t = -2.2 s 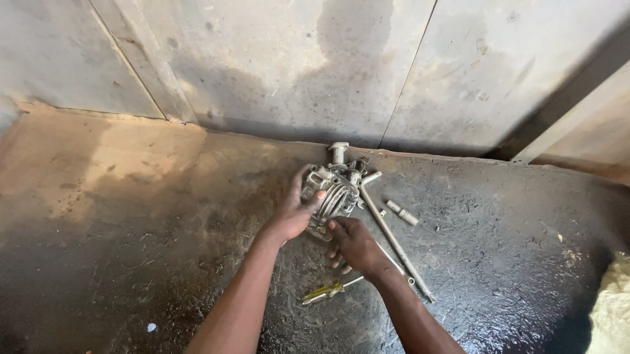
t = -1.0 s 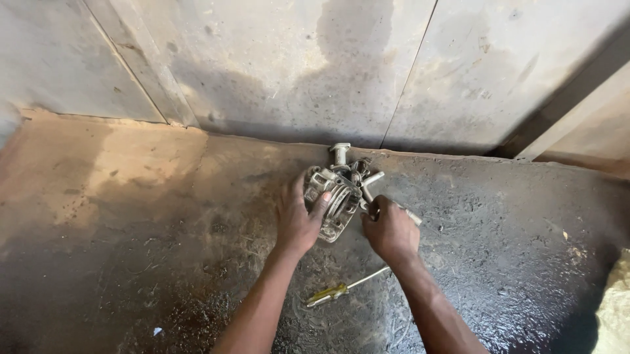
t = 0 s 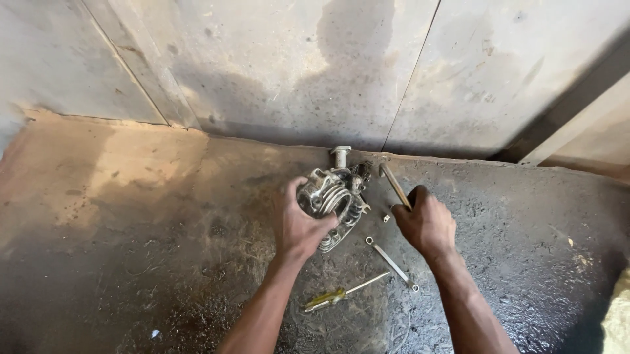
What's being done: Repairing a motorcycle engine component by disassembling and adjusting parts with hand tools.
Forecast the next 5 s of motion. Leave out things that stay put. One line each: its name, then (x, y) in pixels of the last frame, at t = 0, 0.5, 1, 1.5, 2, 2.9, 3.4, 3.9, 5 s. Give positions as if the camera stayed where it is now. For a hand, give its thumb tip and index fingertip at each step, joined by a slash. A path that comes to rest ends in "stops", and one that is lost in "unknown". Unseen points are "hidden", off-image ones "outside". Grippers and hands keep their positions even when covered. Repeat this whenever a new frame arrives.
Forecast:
finned metal cylinder head: (332, 206) (326, 200) (312, 198) (322, 202) stops
L-shaped steel socket wrench: (412, 214) (421, 202) (383, 214) (387, 220) (377, 215) (373, 214) (377, 221) (371, 216) (377, 224)
left hand: (330, 219)/(304, 181) (321, 183)/(304, 177) (303, 188)/(298, 174) (310, 197)/(317, 177) (310, 198)/(317, 177) (310, 194)/(315, 178) (310, 193)/(314, 179) (314, 188)/(315, 179) (306, 190)/(316, 179)
right hand: (397, 212)/(406, 209) (415, 195)/(405, 191) (370, 202)/(360, 196) (375, 211)/(365, 190) (370, 210)/(360, 205) (371, 209)/(355, 199) (367, 211)/(350, 197) (368, 208)/(355, 199) (366, 216)/(354, 194)

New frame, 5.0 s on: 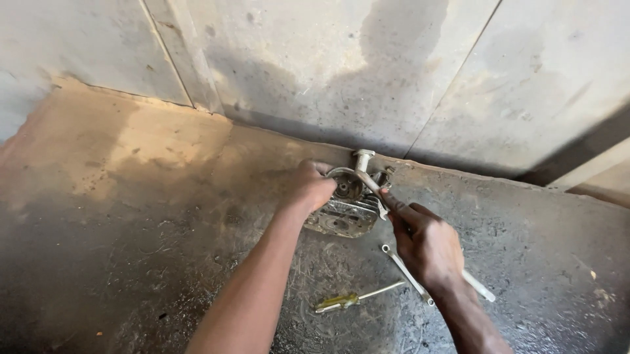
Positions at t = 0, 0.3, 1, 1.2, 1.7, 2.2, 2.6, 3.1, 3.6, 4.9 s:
L-shaped steel socket wrench: (417, 230) (418, 228) (416, 224) (415, 233) (414, 233) (415, 223) (414, 234) (407, 223) (414, 235) (413, 226)
right hand: (393, 221)/(382, 197) (396, 219)/(382, 194) (399, 212)/(393, 190) (393, 215)/(384, 189) (392, 215)/(381, 196) (403, 215)/(397, 187) (392, 218)/(379, 193) (398, 213)/(393, 194) (389, 216)/(376, 189) (402, 213)/(403, 186)

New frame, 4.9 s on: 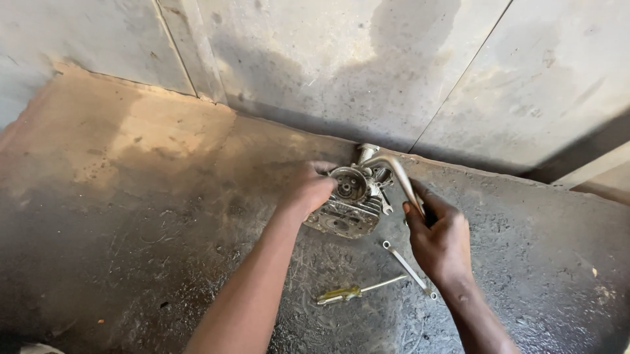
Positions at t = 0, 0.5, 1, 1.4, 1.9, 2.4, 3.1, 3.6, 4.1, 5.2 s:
finned metal cylinder head: (346, 203) (347, 203) (346, 203) (346, 203) (342, 203) (344, 204) (334, 201) (342, 203) stops
L-shaped steel socket wrench: (424, 219) (421, 222) (438, 211) stops
yellow-handled screwdriver: (355, 291) (355, 291) (356, 290) (353, 281) (425, 177) (416, 183) (392, 207) (403, 222) (393, 218) (379, 198)
left hand: (336, 193)/(340, 175) (336, 196)/(341, 174) (333, 190)/(336, 169) (335, 190)/(337, 170) (339, 181)/(333, 169) (346, 190)/(349, 172) (355, 168)/(340, 158) (355, 166)/(337, 167) (351, 165)/(335, 170) (350, 175)/(343, 173)
right hand: (407, 209)/(408, 182) (406, 214)/(405, 197) (360, 291)/(355, 283) (353, 292)/(348, 290) (430, 180)/(435, 173) (416, 197)/(417, 186) (389, 230)/(394, 210) (394, 234)/(389, 214) (383, 224)/(368, 203) (397, 233)/(378, 201)

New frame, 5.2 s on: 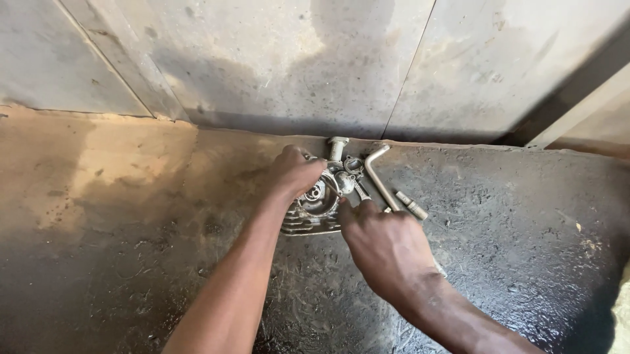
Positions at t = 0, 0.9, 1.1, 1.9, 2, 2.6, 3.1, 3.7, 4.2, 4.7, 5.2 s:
yellow-handled screwdriver: (342, 198) (345, 196) (357, 205) (365, 204) (368, 199) (364, 205) (369, 200) (374, 208) (361, 197) (366, 189) (359, 159)
left hand: (317, 175)/(308, 175) (319, 172)/(308, 173) (321, 170)/(308, 170) (321, 175)/(309, 174) (322, 174)/(314, 175) (324, 172)/(308, 170) (325, 175)/(312, 175) (330, 172)/(321, 174) (326, 163)/(303, 165) (328, 164)/(324, 166) (313, 183)/(323, 161)
right hand: (370, 228)/(347, 198) (369, 212)/(357, 218) (349, 217)/(355, 207) (365, 209)/(360, 198) (372, 201)/(364, 190) (363, 217)/(360, 209) (375, 207)/(362, 200) (382, 216)/(375, 209) (364, 209)/(361, 187) (361, 197)/(363, 186) (358, 161)/(353, 156)

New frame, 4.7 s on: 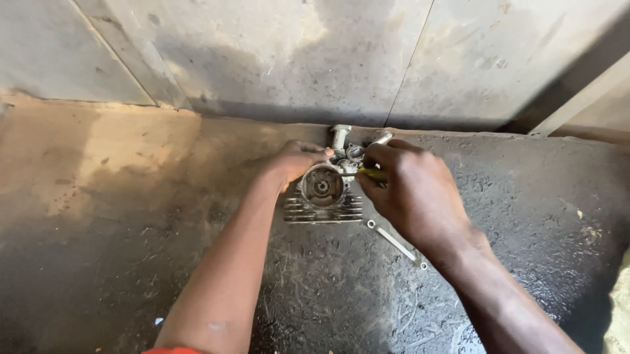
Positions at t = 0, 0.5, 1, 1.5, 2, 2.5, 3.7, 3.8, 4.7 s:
yellow-handled screwdriver: (366, 173) (359, 144) (348, 134) (342, 130) (333, 129) (339, 130) (336, 129) (335, 130) (326, 131)
left hand: (329, 151)/(324, 153) (314, 169)/(323, 148) (335, 160)/(337, 147) (339, 156)/(337, 149) (337, 155)/(333, 150) (339, 158)/(335, 153) (339, 156)/(333, 150) (340, 157)/(333, 152) (342, 154)/(331, 147)
right hand: (360, 181)/(363, 170) (358, 146)/(353, 142) (341, 108)/(343, 103) (333, 90)/(354, 97) (330, 117)/(338, 104) (339, 105)/(344, 103) (328, 91)/(335, 100) (332, 94)/(335, 97) (319, 113)/(312, 97)

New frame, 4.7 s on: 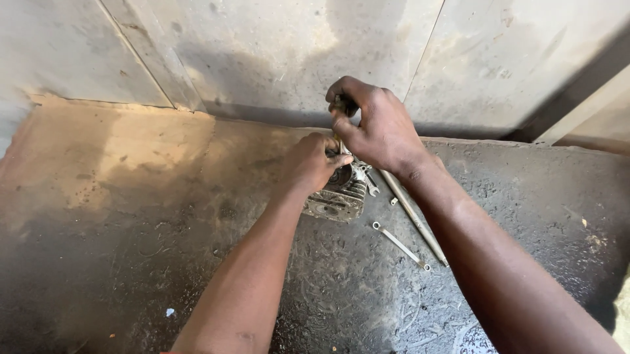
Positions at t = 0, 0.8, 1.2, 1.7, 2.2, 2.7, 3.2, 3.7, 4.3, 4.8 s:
right hand: (330, 116)/(325, 101) (336, 98)/(336, 87) (334, 109)/(316, 102) (332, 96)/(331, 92) (343, 98)/(330, 97) (349, 103)/(327, 99) (346, 98)/(339, 91) (347, 92)/(336, 88) (338, 95)/(332, 89) (342, 100)/(320, 80)

